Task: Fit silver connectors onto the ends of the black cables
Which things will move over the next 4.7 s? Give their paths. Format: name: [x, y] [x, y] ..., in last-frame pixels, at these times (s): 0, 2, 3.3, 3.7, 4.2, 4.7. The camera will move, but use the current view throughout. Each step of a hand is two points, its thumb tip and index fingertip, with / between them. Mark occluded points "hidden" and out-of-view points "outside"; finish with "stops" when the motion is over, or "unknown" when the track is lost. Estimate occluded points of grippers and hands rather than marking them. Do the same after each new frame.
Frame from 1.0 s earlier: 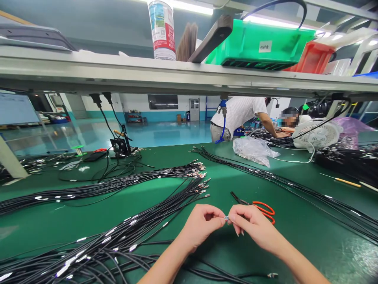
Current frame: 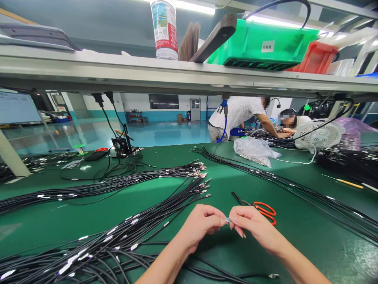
black cable with silver connector: [227, 220] hidden [226, 264] stops
black cable with silver connector: hidden [209, 208] [227, 219] stops
left hand: [225, 223]/[228, 227] [202, 211]/[206, 210] [227, 221]/[228, 224] [227, 221]/[227, 225] [226, 222]/[226, 224] [228, 222]/[226, 222]
right hand: [230, 217]/[234, 231] [231, 282]/outside [230, 215]/[232, 228] [231, 215]/[233, 228] stops

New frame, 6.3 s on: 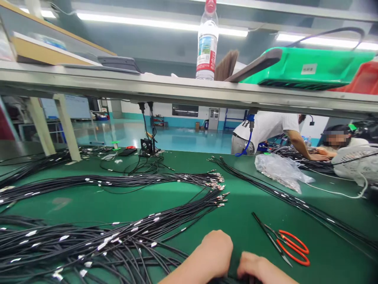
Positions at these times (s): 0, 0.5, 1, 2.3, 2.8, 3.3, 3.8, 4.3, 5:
black cable with silver connector: hidden hidden hidden [262, 230] [262, 228] [262, 232] [261, 231] [254, 220] [158, 192]
left hand: [226, 269]/[232, 269] [196, 219]/[201, 216] [216, 224]/[214, 225] [266, 240]/[261, 233] [268, 234]/[259, 233] [264, 229]/[259, 243] [261, 227]/[256, 239] [258, 222]/[254, 233] [145, 152]/[149, 152]

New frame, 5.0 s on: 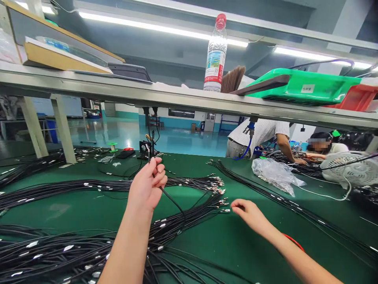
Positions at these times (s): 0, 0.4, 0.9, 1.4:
black cable with silver connector: [171, 199] [149, 200] [146, 202] [144, 209]
black cable with silver connector: [219, 212] [221, 214] [210, 211] hidden
left hand: [157, 159]/[161, 160] [131, 155]/[136, 156] [129, 153]/[140, 160] [140, 158]/[156, 165]
right hand: [235, 209]/[233, 212] [228, 210]/[229, 212] [212, 203]/[215, 206] unknown

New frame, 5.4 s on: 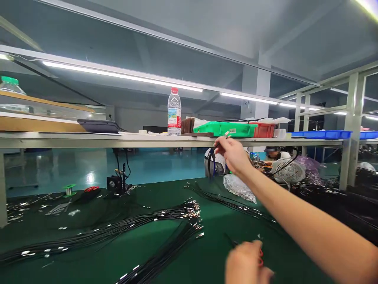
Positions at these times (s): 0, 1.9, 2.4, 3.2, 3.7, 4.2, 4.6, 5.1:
black cable with silver connector: [255, 243] [171, 204] [189, 205] hidden hidden hidden hidden hidden
bunch of black cables with silver connectors: hidden hidden hidden [183, 257] [206, 256] [208, 250] stops
left hand: [260, 264]/[256, 245] [173, 193]/[175, 194] [196, 198]/[195, 200] [192, 255]/[197, 250] [198, 261]/[204, 258] [211, 250]/[214, 257] [210, 251]/[213, 257] [211, 245]/[213, 259]

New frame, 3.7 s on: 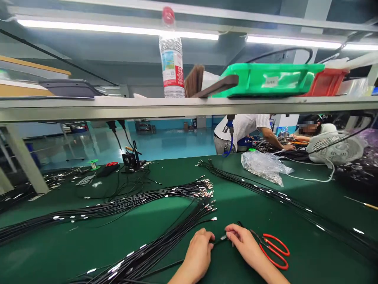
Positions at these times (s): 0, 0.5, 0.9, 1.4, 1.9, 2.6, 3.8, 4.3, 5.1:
bunch of black cables with silver connectors: [217, 241] [219, 239] [219, 239] [221, 239] [220, 241] [209, 224] [210, 229] [200, 220] [204, 225]
left hand: [207, 246]/[214, 242] [222, 239]/[226, 247] [221, 240]/[224, 246] [223, 237]/[225, 248] [223, 241]/[223, 247] [209, 226]/[214, 225] [215, 231]/[214, 242] [207, 222]/[207, 224] [212, 229]/[213, 235]
right hand: [227, 233]/[224, 237] [226, 232]/[226, 241] [226, 232]/[227, 244] [225, 231]/[232, 249] [228, 229]/[230, 244] [215, 223]/[218, 228] [217, 219]/[219, 229] [216, 210]/[215, 211] [220, 222]/[221, 229]

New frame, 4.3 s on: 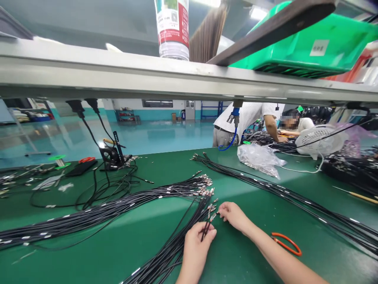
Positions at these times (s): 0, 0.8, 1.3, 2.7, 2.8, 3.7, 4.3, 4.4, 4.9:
bunch of black cables with silver connectors: [206, 227] [214, 235] [216, 235] [224, 241] [224, 242] [208, 230] [213, 234] [214, 236] [214, 232]
left hand: [216, 229]/[215, 231] [224, 238]/[225, 246] [226, 239]/[226, 242] [228, 243]/[227, 261] [229, 245]/[227, 262] [214, 227]/[217, 224] [228, 236]/[227, 241] [227, 236]/[225, 246] [223, 232]/[224, 248]
right hand: [221, 211]/[220, 212] [236, 232]/[237, 240] [236, 236]/[235, 240] [236, 236]/[238, 246] [236, 237]/[239, 247] [225, 222]/[227, 230] [229, 237]/[229, 245] [227, 239]/[228, 247] [229, 235]/[230, 245]

